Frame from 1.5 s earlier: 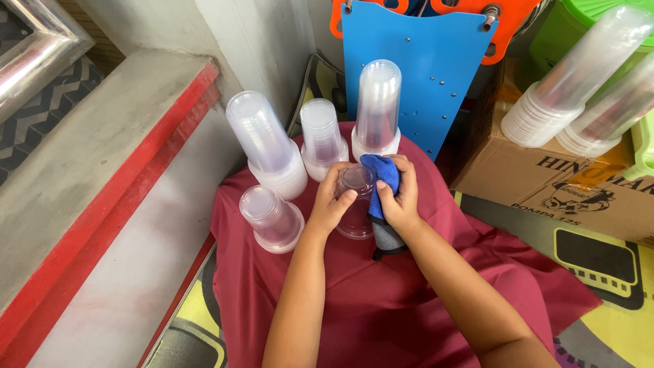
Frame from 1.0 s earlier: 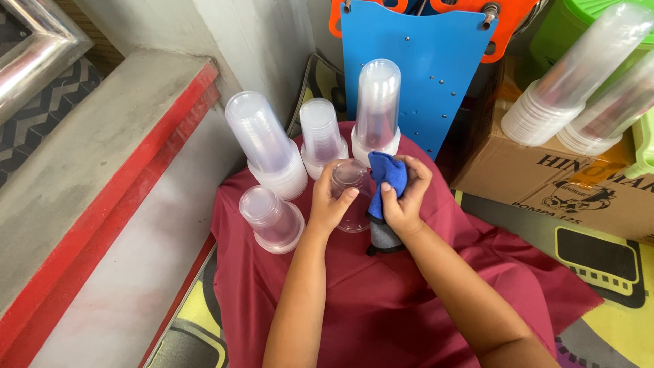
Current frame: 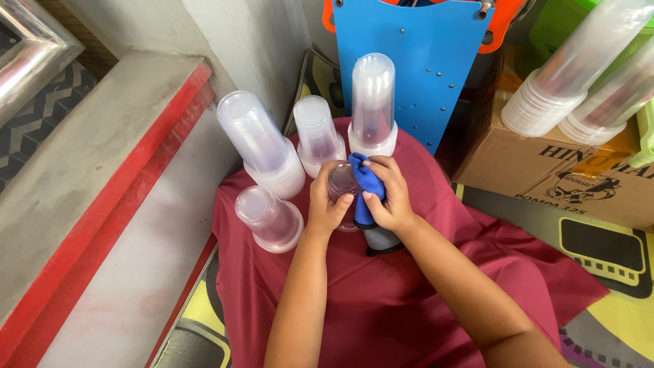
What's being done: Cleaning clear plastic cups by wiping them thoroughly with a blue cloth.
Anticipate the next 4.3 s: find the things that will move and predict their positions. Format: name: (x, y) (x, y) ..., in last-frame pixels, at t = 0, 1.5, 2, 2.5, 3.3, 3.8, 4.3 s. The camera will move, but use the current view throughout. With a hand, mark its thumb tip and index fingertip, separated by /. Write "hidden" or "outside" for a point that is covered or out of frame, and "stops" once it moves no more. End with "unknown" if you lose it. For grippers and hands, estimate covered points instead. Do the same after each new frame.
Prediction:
clear plastic cup: (345, 194) (346, 194) (346, 193) (339, 192) (235, 205) (265, 211) (274, 213)
left hand: (354, 194)/(347, 164) (354, 187)/(348, 164) (353, 186)/(348, 164) (360, 210)/(332, 169) (230, 205)/(202, 176) (273, 196)/(246, 175) (289, 206)/(258, 181)
right hand: (366, 191)/(366, 162) (373, 176)/(355, 171) (372, 175)/(359, 165) (367, 176)/(352, 164) (365, 171)/(357, 156) (369, 183)/(350, 172) (360, 188)/(342, 171)

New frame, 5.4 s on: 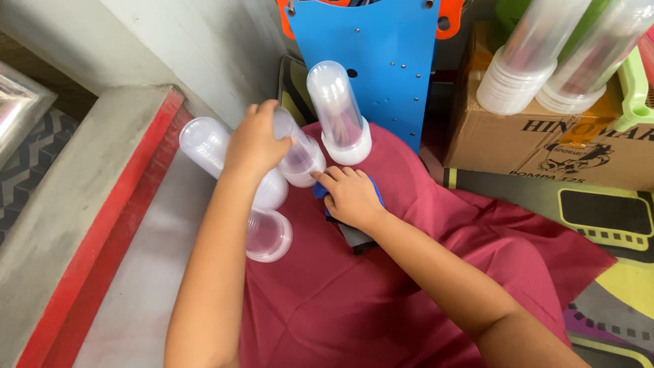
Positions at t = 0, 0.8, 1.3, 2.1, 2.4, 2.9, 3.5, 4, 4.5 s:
blue and grey cloth: (347, 213) (347, 213) (361, 185) (343, 204) (340, 210) (334, 211) (361, 198) (365, 192) (361, 205)
clear plastic cup: (291, 141) (264, 113) (322, 195) (328, 208) (327, 206) (324, 208) (320, 216) (294, 214) (321, 205)
left hand: (289, 143)/(274, 107) (275, 132)/(220, 84) (334, 211)/(296, 166) (344, 214)/(315, 174) (344, 213)/(317, 175) (342, 217)/(317, 175) (318, 209)/(296, 181) (295, 258)/(244, 236) (359, 220)/(305, 182)
right hand: (332, 197)/(316, 176) (332, 195)/(313, 176) (369, 161)/(378, 143) (328, 215)/(301, 209) (337, 204)/(312, 193) (330, 216)/(314, 199) (353, 173)/(345, 154) (352, 161)/(353, 154) (334, 179)/(326, 166)

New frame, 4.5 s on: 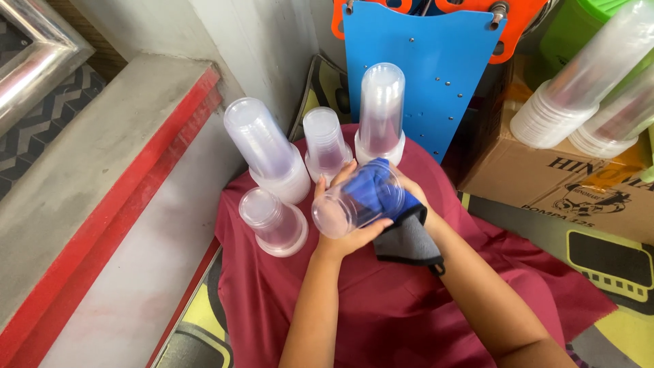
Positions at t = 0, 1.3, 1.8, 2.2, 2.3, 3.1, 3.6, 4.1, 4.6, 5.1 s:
clear plastic cup: (356, 202) (353, 205) (367, 191) (346, 198) (341, 194) (359, 195) (355, 198) (362, 193) (370, 194) (357, 200)
left hand: (393, 223)/(346, 176) (381, 205)/(341, 176) (383, 207)/(349, 169) (371, 205)/(338, 174) (373, 209)/(335, 175) (386, 221)/(334, 172) (378, 212)/(342, 175) (379, 210)/(344, 171) (379, 217)/(349, 172) (379, 218)/(344, 175)
right hand: (374, 178)/(365, 164) (386, 188)/(365, 180) (391, 173)/(379, 176) (388, 192)/(371, 184) (382, 197)/(370, 185) (387, 185)/(370, 179) (387, 187)/(369, 182) (390, 175)/(375, 171) (394, 176)/(382, 173) (387, 181)/(369, 177)

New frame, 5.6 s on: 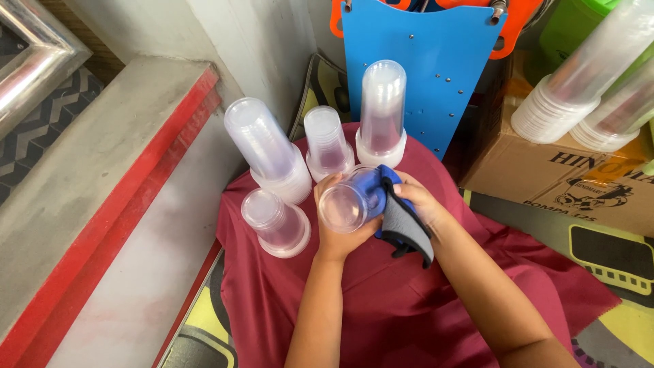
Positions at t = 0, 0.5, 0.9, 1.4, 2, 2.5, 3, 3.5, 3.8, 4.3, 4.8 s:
blue and grey cloth: (394, 211) (391, 209) (395, 209) (377, 215) (392, 210) (398, 211) (388, 212) (397, 207) (383, 210) (396, 207) (403, 206)
clear plastic cup: (353, 200) (351, 189) (356, 190) (340, 188) (351, 185) (353, 191) (345, 189) (353, 183) (342, 185) (352, 184) (365, 189)
left hand: (377, 213)/(339, 179) (379, 208)/(347, 170) (386, 215)/(344, 170) (371, 205)/(328, 166) (379, 209)/(332, 171) (384, 207)/(349, 170) (381, 205)/(336, 170) (378, 207)/(340, 171) (374, 204)/(329, 172) (376, 206)/(340, 169) (385, 216)/(348, 173)
right hand: (388, 188)/(371, 180) (381, 177)/(365, 173) (383, 176)/(372, 169) (372, 197)/(356, 174) (384, 182)/(366, 175) (384, 178)/(364, 174) (376, 185)/(361, 180) (386, 176)/(372, 170) (378, 186)/(366, 178) (386, 178)/(369, 176) (394, 170)/(374, 172)

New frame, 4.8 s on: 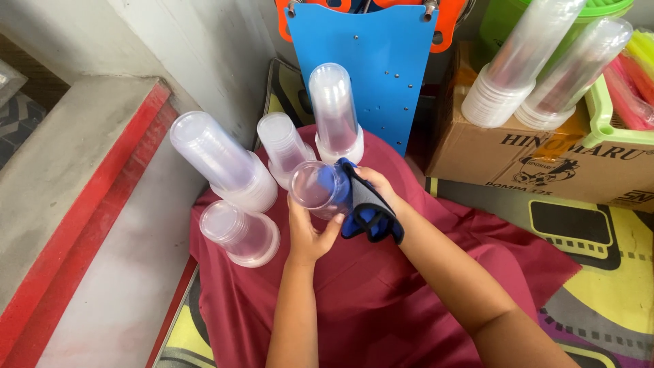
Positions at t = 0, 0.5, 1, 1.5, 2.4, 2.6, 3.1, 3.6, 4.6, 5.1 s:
blue and grey cloth: (361, 201) (350, 210) (353, 210) (350, 211) (348, 211) (348, 210) (350, 208) (358, 212) (351, 217) (350, 217)
clear plastic cup: (319, 189) (304, 195) (309, 192) (305, 197) (305, 196) (303, 195) (305, 196) (310, 205) stops
left hand: (342, 213)/(301, 176) (340, 208)/(284, 181) (338, 208)/(287, 186) (345, 206)/(290, 177) (339, 206)/(298, 175) (344, 203)/(303, 174) (342, 207)/(300, 176) (342, 221)/(295, 177) (342, 207)/(295, 184) (341, 209)/(294, 184)
right hand: (348, 167)/(330, 171) (336, 188)/(318, 178) (337, 181)/(318, 176) (338, 189)/(319, 180) (337, 189)/(318, 181) (335, 187)/(317, 180) (333, 182)/(316, 180) (342, 189)/(323, 184) (337, 197)/(321, 189) (333, 197)/(320, 190)

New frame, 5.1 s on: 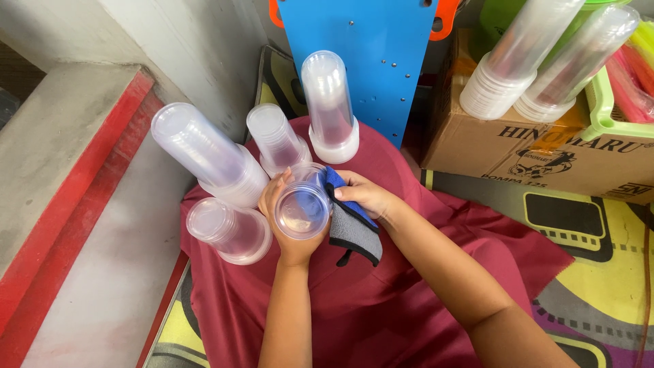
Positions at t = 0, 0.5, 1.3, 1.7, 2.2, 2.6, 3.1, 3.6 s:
blue and grey cloth: (345, 214) (349, 212) (335, 212) (334, 213) (330, 212) (327, 221) (336, 224) (336, 223)
clear plastic cup: (304, 202) (333, 228) (203, 207) (216, 224) (219, 227) stops
left hand: (336, 206)/(287, 180) (341, 227)/(295, 203) (240, 228)/(189, 209) (253, 249)/(206, 212) (249, 254)/(200, 212) (211, 281)/(105, 269) (302, 126)/(250, 102) (297, 146)/(247, 128)
right hand: (328, 193)/(314, 185) (341, 202)/(319, 188) (326, 197)/(301, 187) (323, 194)/(300, 184) (318, 197)/(301, 181) (316, 203)/(294, 181) (310, 201)/(293, 171) (313, 202)/(300, 171)

